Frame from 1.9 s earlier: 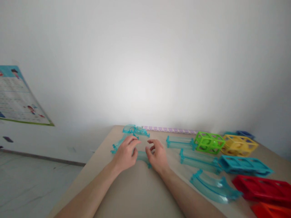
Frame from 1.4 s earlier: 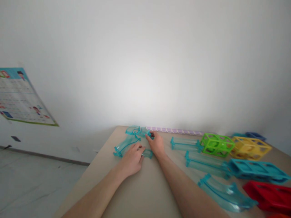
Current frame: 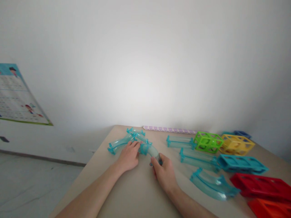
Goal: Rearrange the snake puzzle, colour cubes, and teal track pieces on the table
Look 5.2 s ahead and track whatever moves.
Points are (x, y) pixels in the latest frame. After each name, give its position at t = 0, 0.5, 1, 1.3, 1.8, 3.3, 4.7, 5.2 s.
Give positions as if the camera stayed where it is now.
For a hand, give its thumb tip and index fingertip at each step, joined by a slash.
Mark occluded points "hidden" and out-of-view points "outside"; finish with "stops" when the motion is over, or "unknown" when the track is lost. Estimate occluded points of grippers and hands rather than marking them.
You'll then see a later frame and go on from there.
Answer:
teal curved track piece: hidden (145, 158) (145, 161) (146, 158) (145, 153) (146, 166) (150, 159) (162, 197)
teal curved track piece: (153, 152) (164, 148) (160, 151) (156, 153) (154, 153) (152, 165) (156, 162) (166, 189)
left hand: (137, 152)/(142, 145) (141, 157)/(143, 157) (142, 163)/(143, 159) (143, 159)/(145, 156) (148, 150)/(146, 153) (147, 148)/(146, 155) (150, 164)/(153, 152) (151, 174)/(159, 164)
right hand: (152, 157)/(153, 164) (162, 154)/(165, 157) (157, 155)/(160, 163) (154, 158)/(158, 165) (154, 160)/(158, 162) (150, 160)/(154, 165) (158, 166)/(153, 161) (167, 204)/(158, 191)

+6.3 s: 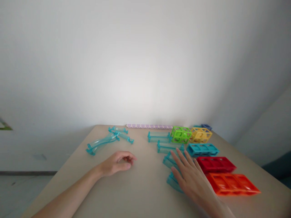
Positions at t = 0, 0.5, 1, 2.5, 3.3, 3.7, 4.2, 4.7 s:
teal curved track piece: (175, 183) (176, 180) (185, 179) stops
teal curved track piece: (177, 179) (178, 176) (186, 174) stops
short teal arched track piece: (126, 137) (126, 137) (126, 137) (132, 148) (134, 155) (134, 160) (128, 179) (129, 177)
short teal arched track piece: (118, 130) (118, 130) (118, 130) (118, 130) (123, 134) (120, 138) (116, 172) (116, 172)
teal S-shaped track piece: (101, 141) (101, 141) (101, 141) (110, 137) (106, 143) (101, 142) (103, 149) (101, 136)
teal S-shaped track piece: (104, 144) (104, 144) (104, 144) (112, 143) (110, 147) (104, 148) (105, 157) (107, 141)
wide teal curved track stack: (172, 162) (172, 159) (179, 159) stops
left hand: (130, 166)/(136, 161) (130, 167)/(136, 162) (123, 146)/(127, 146) (108, 135)/(110, 136) (106, 153)/(112, 147) (96, 151)/(110, 143) (97, 160)/(112, 151) (108, 139)/(108, 137)
right hand: (173, 167)/(171, 152) (176, 165)/(172, 150) (132, 185)/(126, 172) (133, 153)/(134, 147) (132, 154)/(135, 158) (133, 158)/(135, 158) (126, 183)/(126, 183) (130, 175)/(126, 177)

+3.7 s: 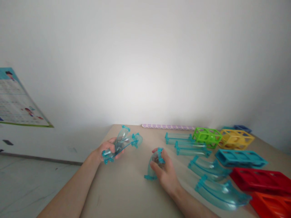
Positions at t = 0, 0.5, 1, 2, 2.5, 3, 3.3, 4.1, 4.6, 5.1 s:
short teal arched track piece: (152, 163) (148, 185) (148, 182) (169, 156) (155, 155) (155, 154) (157, 152) (152, 159) (157, 157) (152, 166)
short teal arched track piece: (137, 140) (136, 177) (136, 177) (152, 164) (151, 163) (143, 158) (138, 151) (144, 156) (144, 159) (147, 165)
teal S-shaped track piece: (119, 142) (121, 150) (119, 136) (122, 141) stops
teal S-shaped track piece: (122, 148) (124, 159) (125, 141) (128, 142) stops
left hand: (115, 151)/(127, 143) (116, 160)/(130, 152) (125, 139)/(125, 136) (153, 172)/(148, 165) (150, 154)/(147, 160) (144, 148)/(145, 145) (139, 142)/(143, 142) (148, 153)/(147, 147) (151, 155)/(149, 150) (148, 148)/(148, 150)
right hand: (152, 162)/(153, 162) (146, 188)/(146, 189) (149, 179)/(145, 182) (167, 148)/(164, 157) (151, 153)/(155, 160) (153, 154)/(156, 155) (158, 157)/(154, 161) (156, 156)/(150, 155) (154, 154)/(157, 156) (152, 158)/(154, 163)

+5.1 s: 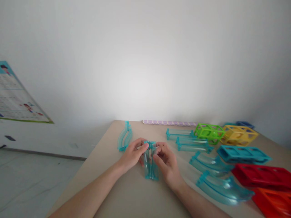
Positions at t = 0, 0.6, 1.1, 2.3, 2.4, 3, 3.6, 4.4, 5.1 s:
short teal arched track piece: (154, 162) (153, 166) (150, 143) (157, 143) (159, 148) (179, 156) (174, 152) stops
short teal arched track piece: (148, 161) (146, 166) (145, 146) (153, 146) (155, 151) (179, 160) (174, 156) stops
teal S-shaped track piece: (122, 137) (122, 137) (122, 137) (122, 137) (122, 137) (122, 137) (127, 134) (135, 152) (134, 155)
teal S-shaped track piece: (128, 137) (128, 137) (128, 137) (128, 137) (128, 137) (128, 137) (131, 135) (150, 157) (152, 160)
left hand: (149, 144)/(150, 146) (149, 143)/(144, 151) (136, 134)/(140, 135) (150, 152)/(147, 154) (149, 156)/(149, 158) (148, 157)/(154, 160) (129, 140)/(127, 135) (140, 136)/(143, 144) (138, 136)/(145, 145)
right hand: (154, 154)/(156, 159) (153, 156)/(154, 161) (161, 149)/(154, 152) (157, 151)/(159, 143) (156, 154)/(154, 145) (153, 156)/(153, 150) (146, 166)/(140, 156) (152, 152)/(151, 157) (153, 151)/(152, 151)

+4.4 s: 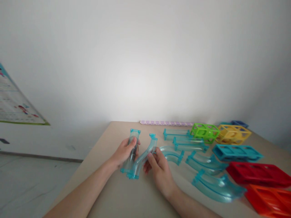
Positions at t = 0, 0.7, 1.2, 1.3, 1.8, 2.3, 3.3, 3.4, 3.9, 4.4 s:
teal S-shaped track piece: (131, 152) (130, 155) (133, 159) (133, 159) (132, 159) (132, 160) (125, 148) (126, 149) (126, 151) (140, 170)
teal S-shaped track piece: (144, 157) (146, 159) (143, 161) (142, 161) (145, 164) (144, 164) (142, 175) (137, 176) (136, 172) (147, 164)
left hand: (136, 137)/(140, 144) (135, 136)/(142, 146) (138, 141)/(143, 147) (139, 143)/(144, 149) (137, 142)/(142, 148) (138, 143)/(143, 147) (126, 131)/(126, 138) (126, 132)/(126, 138) (129, 134)/(131, 138) (142, 165)/(148, 148)
right hand: (148, 152)/(148, 157) (150, 151)/(149, 151) (151, 150)/(144, 151) (145, 155)/(142, 151) (148, 152)/(143, 149) (146, 152)/(144, 153) (140, 162)/(141, 148) (140, 163)/(133, 162) (136, 171)/(136, 169) (150, 149)/(146, 158)

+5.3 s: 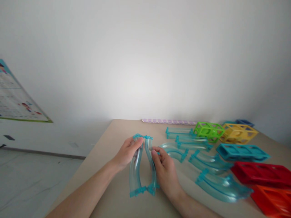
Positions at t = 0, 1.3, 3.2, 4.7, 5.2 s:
teal S-shaped track piece: (135, 167) (141, 170) (124, 165) (129, 173) (133, 166)
teal S-shaped track piece: (152, 165) (155, 166) (134, 190) (136, 181) (141, 167)
left hand: (143, 138)/(140, 149) (140, 136)/(138, 143) (144, 141)/(146, 152) (145, 139)/(149, 150) (141, 134)/(144, 141)
right hand: (152, 150)/(150, 151) (151, 151)/(148, 154) (140, 180)/(130, 186) (147, 169)/(134, 177) (150, 159)/(151, 143)

